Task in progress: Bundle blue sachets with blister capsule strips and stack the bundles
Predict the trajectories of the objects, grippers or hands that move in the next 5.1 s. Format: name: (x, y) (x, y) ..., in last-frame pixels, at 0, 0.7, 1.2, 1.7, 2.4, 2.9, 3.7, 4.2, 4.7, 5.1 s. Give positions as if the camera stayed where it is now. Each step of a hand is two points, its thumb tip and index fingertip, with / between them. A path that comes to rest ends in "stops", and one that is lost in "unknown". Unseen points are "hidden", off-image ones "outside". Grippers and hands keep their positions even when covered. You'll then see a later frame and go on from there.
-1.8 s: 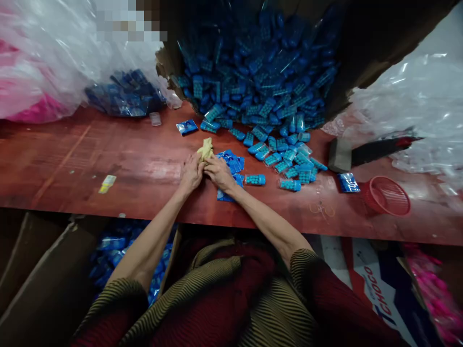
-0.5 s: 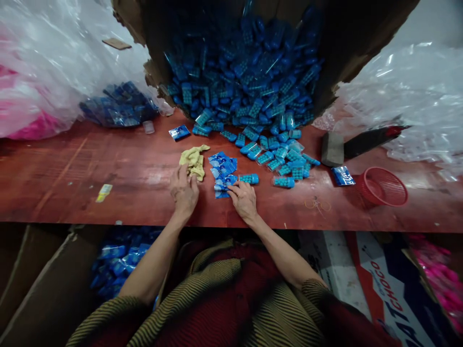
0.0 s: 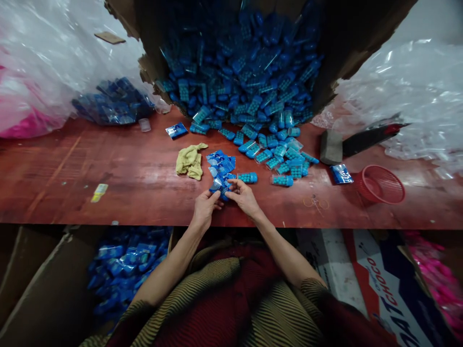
blue printed sachet sleeve: (219, 191) (208, 193) (216, 193) (219, 194) (221, 197) (220, 195) (218, 194) (218, 194) (220, 197) (225, 199)
blue capsule pack: (247, 177) (247, 177) (247, 177) (247, 177) (245, 179) (238, 195) (235, 196) (228, 199) (226, 202) (228, 205)
left hand: (223, 191)/(220, 195) (213, 197)/(209, 199) (222, 193)/(218, 193) (224, 194)/(222, 196) (211, 195)/(215, 201) (213, 193)/(216, 200) (214, 190)/(217, 194) (220, 190)/(221, 194) (221, 195)/(223, 192) (228, 204)/(230, 196)
right hand: (226, 193)/(225, 183) (228, 180)/(227, 173) (224, 190)/(224, 197) (223, 190)/(226, 198) (244, 185)/(245, 178) (237, 203)/(237, 190) (239, 203)/(235, 190) (227, 209)/(222, 197) (230, 212)/(232, 191) (231, 221)/(228, 188)

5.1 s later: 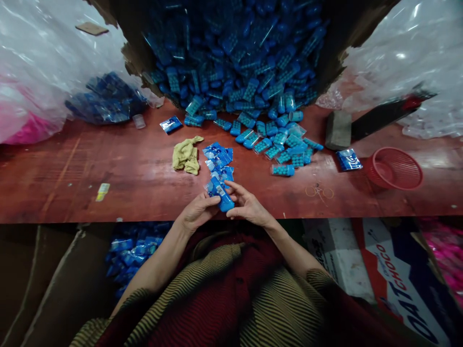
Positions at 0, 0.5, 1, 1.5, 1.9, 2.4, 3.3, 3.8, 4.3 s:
left hand: (223, 198)/(225, 190) (229, 205)/(231, 199) (229, 200)/(232, 194) (231, 200)/(233, 195) (230, 195)/(233, 195) (228, 194)/(229, 187) (229, 196)/(233, 198) (232, 201)/(234, 196) (227, 195)/(231, 193)
right hand: (226, 215)/(223, 181) (227, 220)/(220, 187) (229, 211)/(223, 183) (230, 210)/(225, 177) (228, 212)/(224, 176) (226, 209)/(225, 176) (228, 211)/(230, 175) (230, 209)/(229, 181) (227, 210)/(225, 185)

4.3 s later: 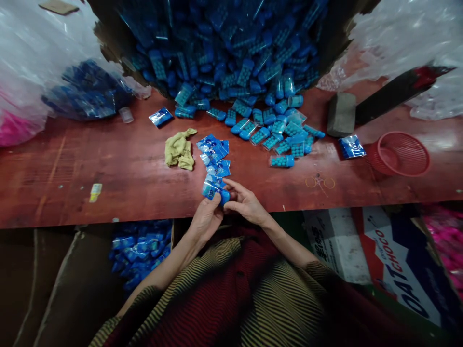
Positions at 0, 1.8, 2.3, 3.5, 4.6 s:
yellow cloth: (180, 149) (180, 149) (180, 139) (178, 151) (178, 151)
blue printed sachet sleeve: (215, 193) (116, 189) (111, 187) stops
blue capsule pack: (220, 195) (114, 191) (109, 189) stops
blue printed sachet sleeve: hidden (213, 187) (213, 187) (212, 178) (206, 180)
left hand: (222, 192)/(227, 189) (128, 192)/(105, 185) (180, 149)/(176, 140) (211, 182)/(202, 172) (202, 167)/(201, 173)
right hand: (223, 207)/(220, 180) (222, 188)/(222, 178) (181, 161)/(175, 153) (218, 180)/(215, 177) (226, 163)/(220, 157)

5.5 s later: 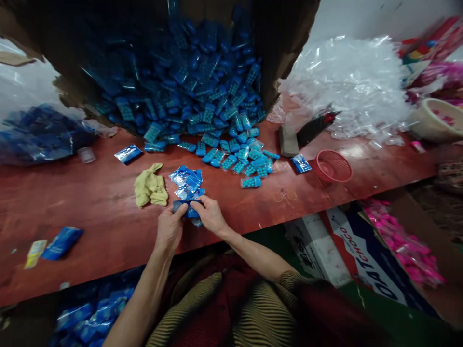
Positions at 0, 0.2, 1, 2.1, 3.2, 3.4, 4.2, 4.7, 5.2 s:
blue printed sachet sleeve: (185, 208) (186, 206) (197, 216) (193, 218) (193, 220) (191, 218) (192, 223) (196, 220) (190, 220)
blue capsule pack: hidden hidden (254, 165) (214, 214) (208, 219) (202, 218) (197, 226) (200, 222) (196, 222)
left hand: (190, 205)/(187, 204) (192, 200)/(189, 199) (189, 213)/(191, 217) (185, 213)/(190, 221) (184, 211)/(184, 216) (188, 211)/(187, 212) (189, 218)/(192, 212) (193, 217)/(196, 211) (193, 215)/(194, 213)
right hand: (191, 202)/(193, 209) (193, 198)/(194, 206) (252, 163)/(257, 158) (211, 222)/(206, 209) (204, 227)/(201, 209) (202, 227)/(197, 212) (198, 238)/(194, 207) (200, 228)/(202, 202) (199, 230)/(203, 214)

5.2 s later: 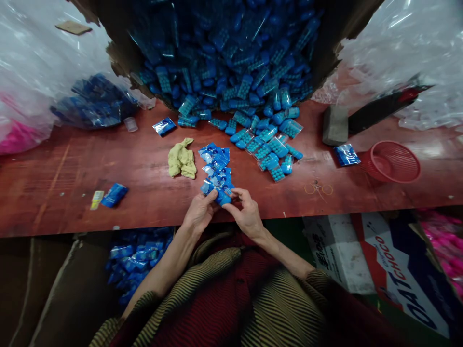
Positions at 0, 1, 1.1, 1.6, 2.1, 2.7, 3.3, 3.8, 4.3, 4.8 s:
blue printed sachet sleeve: (216, 194) (220, 198) (220, 198) (220, 198) (135, 190) stops
blue capsule pack: (221, 197) (223, 204) (223, 204) (224, 202) (134, 189) stops
blue printed sachet sleeve: hidden hidden hidden hidden (222, 195) (225, 195) (222, 183) (218, 189) (212, 189) (214, 186)
left hand: (220, 189)/(220, 188) (221, 203)/(227, 197) (222, 203)/(228, 198) (225, 200)/(231, 199) (160, 190)/(172, 187) (208, 192)/(210, 191) (188, 169)/(180, 156) (218, 187)/(215, 193) (216, 187)/(213, 188) (222, 182)/(219, 183)
right hand: (224, 204)/(229, 191) (224, 222)/(223, 177) (224, 221)/(224, 176) (222, 213)/(226, 175) (228, 193)/(226, 184) (227, 192)/(226, 187) (228, 182)/(227, 174) (219, 192)/(218, 185) (217, 185)/(219, 189) (219, 181)/(219, 185)

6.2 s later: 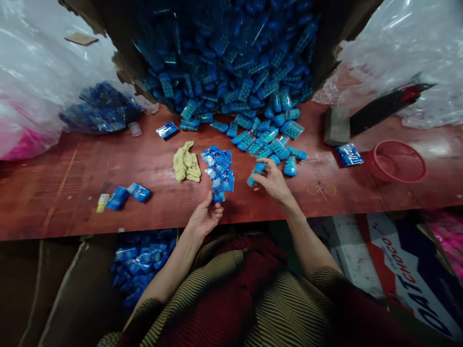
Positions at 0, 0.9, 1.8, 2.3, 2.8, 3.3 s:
blue capsule pack: hidden (234, 188) (221, 199) (220, 205) (225, 200) (222, 204)

